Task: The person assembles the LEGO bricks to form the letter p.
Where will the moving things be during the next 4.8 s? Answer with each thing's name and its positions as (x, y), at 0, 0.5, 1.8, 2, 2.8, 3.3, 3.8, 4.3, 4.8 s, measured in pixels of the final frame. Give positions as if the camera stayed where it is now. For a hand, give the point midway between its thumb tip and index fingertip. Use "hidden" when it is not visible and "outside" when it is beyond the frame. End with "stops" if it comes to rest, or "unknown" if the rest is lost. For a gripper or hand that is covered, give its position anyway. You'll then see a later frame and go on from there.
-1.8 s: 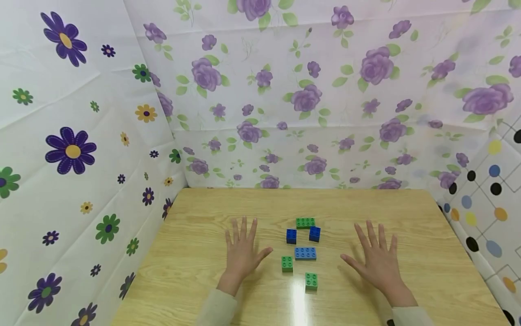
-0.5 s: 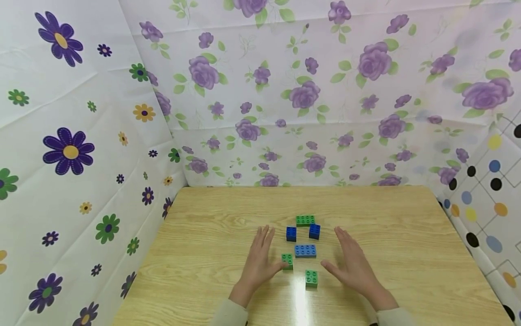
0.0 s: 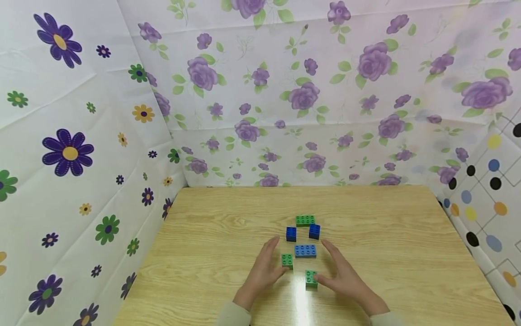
green square LEGO brick: (311, 279) (311, 279) (311, 279) (310, 277) (306, 268) stops
green square LEGO brick: (287, 261) (287, 261) (287, 261) (287, 261) (287, 261) (287, 261) (289, 258) (299, 258) (301, 260)
left hand: (280, 249) (282, 252) (282, 257) (282, 257) (282, 257) (282, 257) (285, 254) (295, 255) unknown
right hand: (313, 254) (310, 263) (309, 273) (308, 271) (304, 263) stops

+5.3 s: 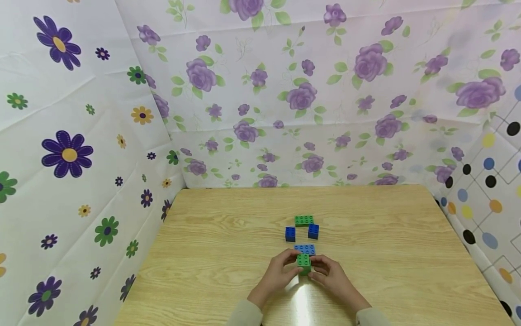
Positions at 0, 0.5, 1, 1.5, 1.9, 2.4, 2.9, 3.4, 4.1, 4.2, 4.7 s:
right hand: (304, 262) (304, 262) (304, 263) (303, 263) (304, 263) (304, 263) (311, 257) (310, 245) (303, 245) stops

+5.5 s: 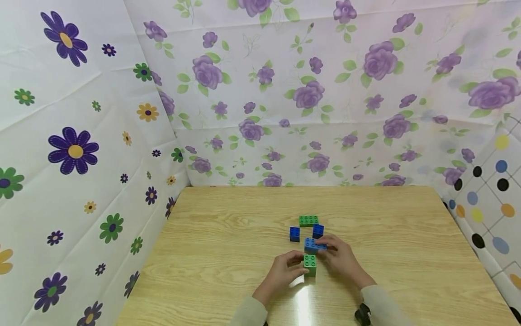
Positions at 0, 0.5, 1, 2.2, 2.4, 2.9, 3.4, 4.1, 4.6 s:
light blue long LEGO brick: (315, 245) (319, 244) (321, 245) (316, 259) stops
right hand: (313, 245) (317, 243) (318, 244) (313, 259) (313, 260) (314, 260) (314, 260) (314, 260) (319, 240)

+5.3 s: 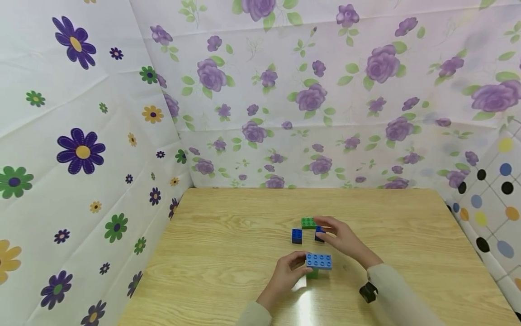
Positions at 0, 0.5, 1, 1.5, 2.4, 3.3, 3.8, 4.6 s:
dark blue square LEGO brick: (297, 236) (297, 236) (297, 236) (297, 236) (296, 233) (309, 233) (315, 241) (315, 254)
right hand: (310, 224) (298, 226) (292, 229) (292, 232) (291, 228) (304, 229) (309, 234) (311, 248)

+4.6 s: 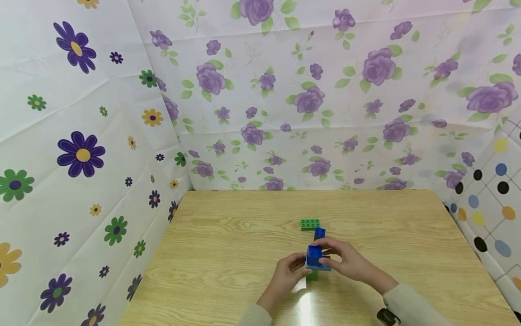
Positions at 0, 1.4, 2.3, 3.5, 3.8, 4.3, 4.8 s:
right hand: (311, 249) (310, 257) (311, 257) (319, 225) (318, 225) (316, 229) (316, 230)

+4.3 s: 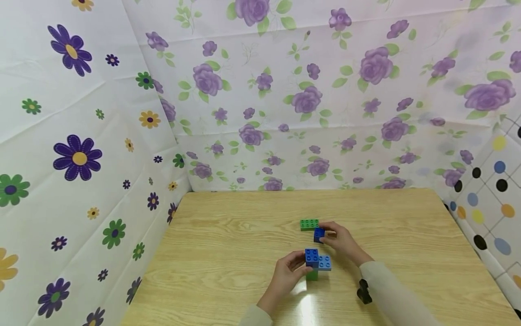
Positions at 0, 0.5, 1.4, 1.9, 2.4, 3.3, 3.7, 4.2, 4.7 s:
dark blue square LEGO brick: (319, 235) (319, 235) (323, 235) (328, 237) (331, 240) (333, 255) stops
right hand: (315, 229) (316, 230) (318, 230) (323, 231) (326, 234) (329, 249) (328, 252) stops

